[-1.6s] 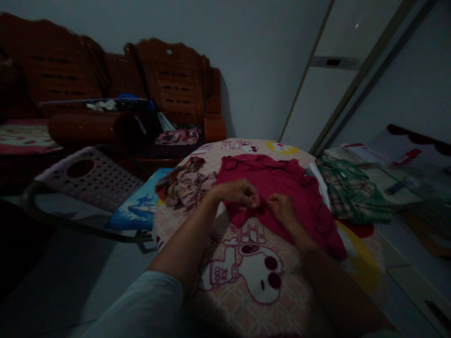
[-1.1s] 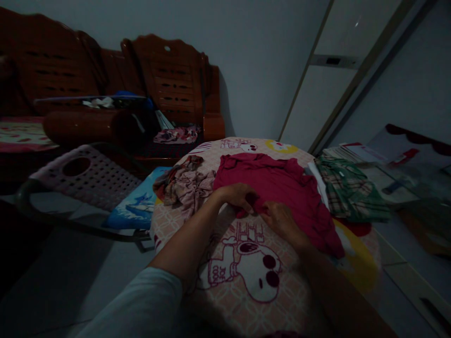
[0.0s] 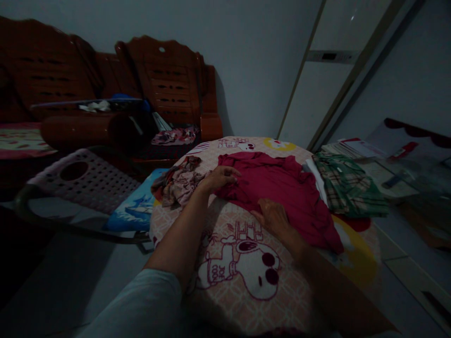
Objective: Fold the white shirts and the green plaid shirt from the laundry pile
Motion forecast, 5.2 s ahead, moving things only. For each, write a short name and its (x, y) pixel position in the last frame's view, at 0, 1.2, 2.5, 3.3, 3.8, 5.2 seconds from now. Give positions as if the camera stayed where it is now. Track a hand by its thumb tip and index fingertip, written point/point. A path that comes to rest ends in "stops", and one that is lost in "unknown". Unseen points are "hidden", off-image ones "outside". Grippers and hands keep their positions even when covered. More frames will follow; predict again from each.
magenta shirt: (272, 189) (273, 189) (274, 189) (274, 190) (270, 196) (265, 200)
left hand: (238, 181)/(240, 178) (237, 184)/(233, 186) (238, 174)/(235, 169) (236, 174)/(233, 169) (225, 189)/(223, 190) (219, 175)/(222, 172)
right hand: (255, 211)/(258, 208) (259, 208)/(259, 209) (255, 209)/(258, 210) (260, 209)/(258, 210) (256, 249)/(239, 242) (233, 253)/(222, 250)

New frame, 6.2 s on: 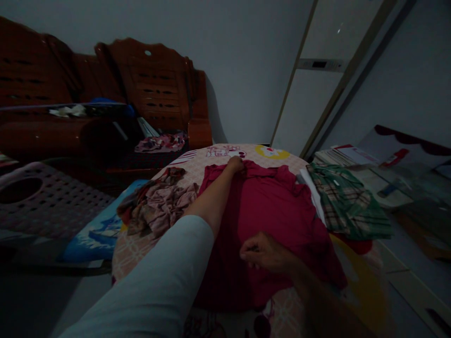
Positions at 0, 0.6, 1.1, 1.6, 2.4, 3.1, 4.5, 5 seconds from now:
magenta shirt: (259, 218) (256, 215) (254, 221) (251, 220) (251, 215) (254, 224) (250, 226) (255, 220)
left hand: (241, 170)/(240, 167) (235, 165)/(240, 158) (214, 210)/(215, 212) (261, 294)/(262, 295) (256, 283)/(266, 283) (265, 330)/(268, 328) (190, 232)/(192, 227) (215, 198)/(216, 194)
right hand: (242, 258)/(244, 264) (242, 256)/(243, 264) (255, 236)/(255, 240) (335, 252)/(335, 246) (325, 255)/(323, 239) (339, 275)/(333, 261) (269, 275)/(267, 271) (269, 274)/(266, 273)

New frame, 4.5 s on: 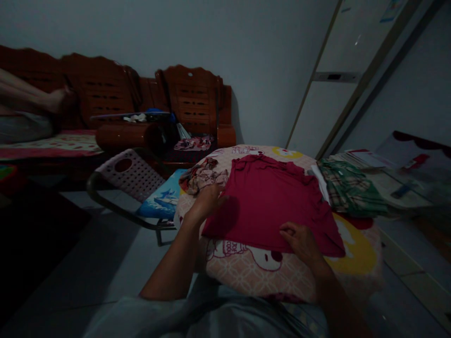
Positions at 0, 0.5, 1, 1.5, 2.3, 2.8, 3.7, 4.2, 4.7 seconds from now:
left hand: (227, 196)/(227, 195) (240, 182)/(240, 179) (274, 186)/(273, 186) (276, 187)/(278, 184) stops
right hand: (281, 232)/(279, 232) (281, 231)/(279, 232) (282, 231)/(278, 233) (301, 180)/(298, 181) (287, 169)/(285, 170) (279, 160)/(278, 159) (275, 152)/(272, 153) (269, 154)/(266, 147) (285, 169)/(283, 164)

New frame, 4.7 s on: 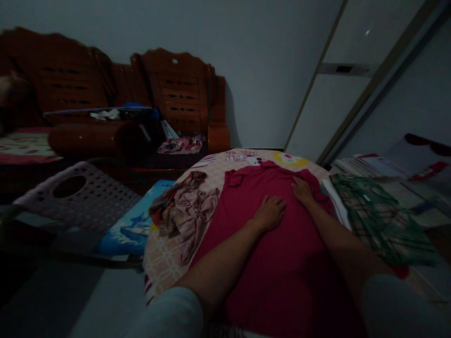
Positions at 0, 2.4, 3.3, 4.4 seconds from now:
left hand: (284, 212)/(287, 205) (223, 169)/(221, 168) (233, 194)/(232, 187) (233, 194)/(232, 189)
right hand: (291, 183)/(288, 176) (280, 209)/(278, 200) (256, 283)/(255, 286) (235, 315)/(235, 317)

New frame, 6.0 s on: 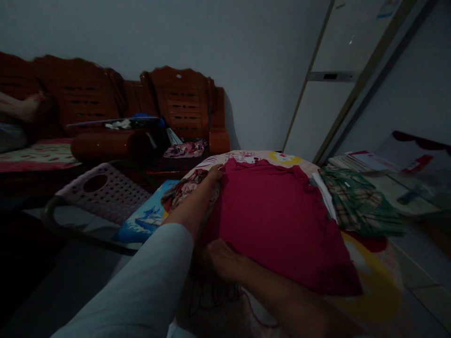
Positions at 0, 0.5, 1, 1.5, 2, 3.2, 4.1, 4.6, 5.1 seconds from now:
magenta shirt: (271, 212) (283, 216) (290, 219) (286, 218) (286, 218) (287, 217) (287, 216) (268, 218) (264, 220)
left hand: (226, 172)/(228, 168) (246, 165)/(250, 162) (267, 170)/(268, 169) (261, 176)/(268, 173) (268, 201)/(267, 189) (249, 183)/(252, 175) (253, 180)/(255, 172) (233, 179)/(238, 170) (239, 181)/(242, 178)
right hand: (205, 267)/(205, 269) (252, 272)/(246, 271) (286, 277)/(283, 271) (279, 252)/(277, 255) (272, 255)/(267, 254) (252, 271)/(243, 272) (246, 281)/(241, 281) (219, 291)/(217, 287) (251, 263)/(245, 264)

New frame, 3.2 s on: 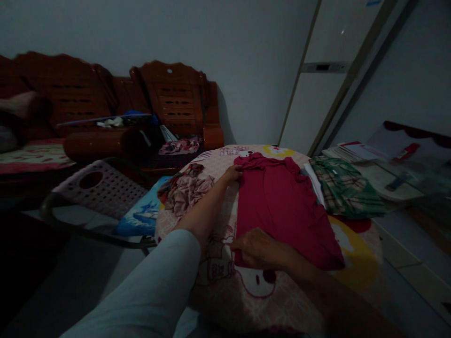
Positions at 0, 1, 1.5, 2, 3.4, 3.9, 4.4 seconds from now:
magenta shirt: (278, 205) (278, 204) (260, 206) (257, 209) (258, 211) (258, 211) (264, 214)
left hand: (242, 175)/(245, 168) (247, 172)/(248, 165) (227, 172)/(232, 163) (232, 173)/(236, 170) (258, 183)/(259, 179) (282, 201)/(283, 195) (286, 204)/(287, 195)
right hand: (244, 254)/(236, 255) (239, 262)/(234, 263) (213, 271)/(212, 269) (242, 245)/(238, 248) (267, 224)/(267, 226) (313, 215)/(317, 227) (355, 238)/(359, 244)

